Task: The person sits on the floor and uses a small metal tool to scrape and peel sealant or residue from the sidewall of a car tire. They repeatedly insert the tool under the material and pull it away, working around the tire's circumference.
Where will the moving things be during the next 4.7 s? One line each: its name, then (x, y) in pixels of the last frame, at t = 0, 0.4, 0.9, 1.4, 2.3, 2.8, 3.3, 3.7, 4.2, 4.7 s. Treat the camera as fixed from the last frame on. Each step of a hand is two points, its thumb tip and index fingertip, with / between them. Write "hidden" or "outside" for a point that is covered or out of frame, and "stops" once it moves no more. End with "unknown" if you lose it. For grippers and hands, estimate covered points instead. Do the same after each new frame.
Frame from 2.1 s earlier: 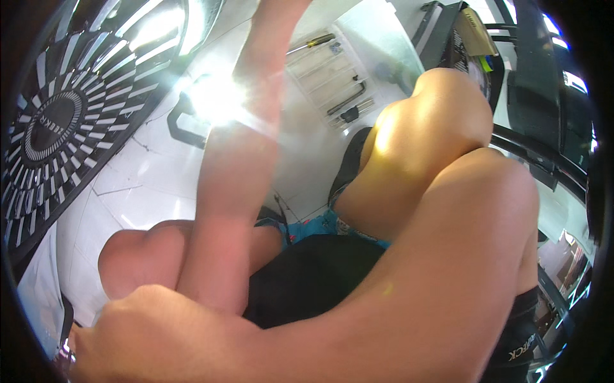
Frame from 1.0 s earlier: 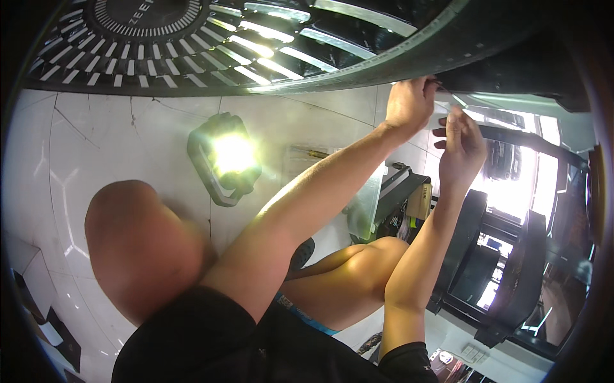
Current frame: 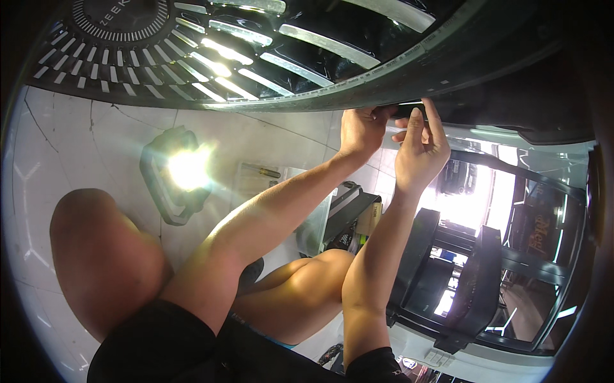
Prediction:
thin metal L-shaped hex key: (409, 102) (411, 114) (410, 97) (413, 100) hidden hidden hidden hidden (401, 114) (402, 109)
left hand: (391, 109)/(393, 100) (392, 109)/(393, 103) (389, 110)/(387, 111) (389, 105)/(387, 103) (386, 113)/(387, 104) (387, 108)/(387, 102) (396, 107)/(389, 108) (379, 102)/(374, 101) (377, 110)/(374, 96) (386, 108)/(387, 101)
right hand: (415, 111)/(420, 95) (417, 130)/(427, 113) (405, 110)/(420, 86) (410, 127)/(432, 101) (335, 160)/(348, 149) (320, 144)/(329, 138) (377, 153)/(387, 144) (368, 146)/(367, 138) (418, 127)/(417, 122) (420, 111)/(418, 108)

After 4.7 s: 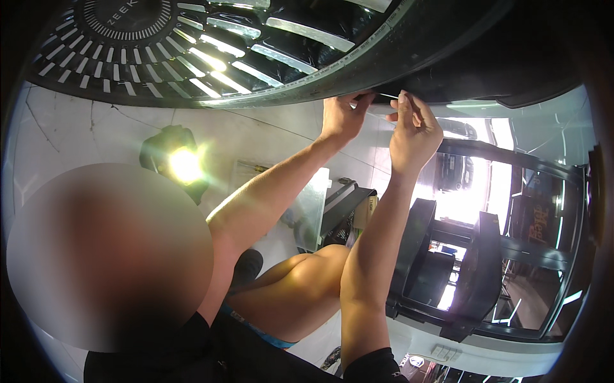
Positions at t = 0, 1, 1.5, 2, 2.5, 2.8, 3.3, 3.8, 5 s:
thin metal L-shaped hex key: (387, 96) (394, 86) (396, 100) (387, 100) (387, 94) (388, 94) (394, 87) (396, 88) hidden
right hand: (403, 95)/(401, 93) (411, 97)/(407, 84) (414, 107)/(413, 92) (400, 98)/(393, 100) (401, 93)/(396, 93) (402, 91)/(398, 90) (405, 94)/(410, 80) (405, 96)/(411, 82) (324, 153)/(350, 133)

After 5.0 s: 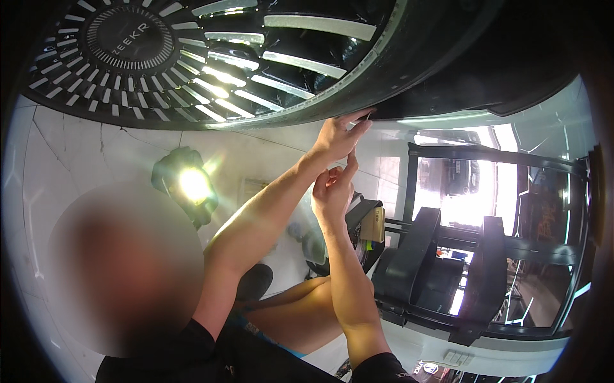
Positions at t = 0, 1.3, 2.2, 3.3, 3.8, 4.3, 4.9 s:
thin metal L-shaped hex key: hidden hidden (362, 120) (389, 108) (387, 101) (390, 105) (385, 113)
left hand: (371, 122)/(373, 108) (356, 116)/(368, 107) (354, 115)/(359, 108) (370, 113)/(369, 112) (374, 115)/(371, 113) (374, 114)/(372, 111) (365, 113)/(370, 111)
right hand: (327, 170)/(352, 149) (334, 129)/(329, 133) (358, 145)/(353, 145) (403, 106)/(403, 104) (393, 105)/(399, 86) (398, 112)/(403, 96) (402, 131)/(402, 111)

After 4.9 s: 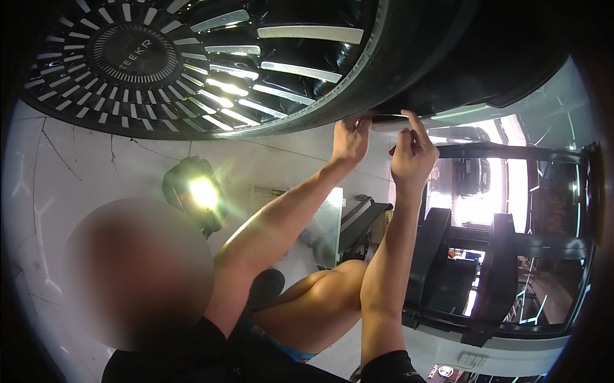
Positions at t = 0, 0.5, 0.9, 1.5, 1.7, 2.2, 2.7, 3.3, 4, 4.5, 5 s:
thin metal L-shaped hex key: (388, 115) (387, 124) (383, 127) (376, 131) (379, 131) (378, 128) (378, 131) (368, 131) (391, 110) (392, 107) (392, 117)
right hand: (405, 131)/(404, 112) (391, 156)/(398, 128) (381, 162)/(395, 132) (366, 170)/(387, 142) (371, 163)/(385, 141) (384, 140)/(381, 140) (384, 139)/(375, 143) (371, 144)/(362, 151) (410, 108)/(411, 110) (399, 114)/(404, 99) (395, 128)/(403, 112)

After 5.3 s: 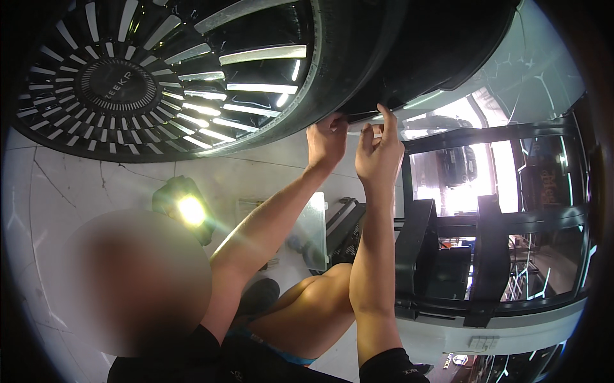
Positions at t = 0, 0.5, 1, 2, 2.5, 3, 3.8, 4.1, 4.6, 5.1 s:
thin metal L-shaped hex key: (363, 113) (359, 109) (354, 118) (356, 123) (337, 184) hidden hidden hidden hidden hidden
left hand: (344, 119)/(343, 115) (342, 122)/(345, 119) (334, 131)/(341, 116) (346, 122)/(347, 120) (331, 190)/(330, 188) (300, 246)/(296, 243) (304, 247)/(299, 247) (297, 248)/(296, 249) (297, 243)/(294, 244) (297, 243)/(296, 244)
right hand: (367, 126)/(381, 105) (358, 122)/(373, 104) (363, 136)/(370, 115) (358, 142)/(363, 126) (342, 166)/(339, 175) (278, 278)/(276, 263) (276, 329)/(272, 316) (270, 341)/(267, 330) (263, 349)/(261, 339) (246, 357)/(243, 348)

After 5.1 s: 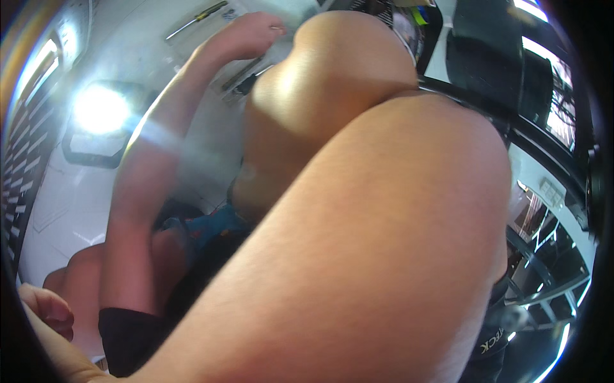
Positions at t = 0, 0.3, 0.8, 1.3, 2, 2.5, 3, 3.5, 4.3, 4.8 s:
left hand: (275, 32)/(280, 34) (271, 37)/(273, 38) (252, 39)/(250, 35) (252, 44)/(253, 41) (256, 39)/(258, 39) (236, 34)/(245, 28) (256, 45)/(255, 43) (256, 37)/(256, 35) unknown
right hand: (162, 328)/(148, 322) (148, 325)/(134, 323) (118, 298)/(107, 291) (124, 280)/(114, 268) (134, 284)/(122, 260) (100, 76)/(105, 65) unknown

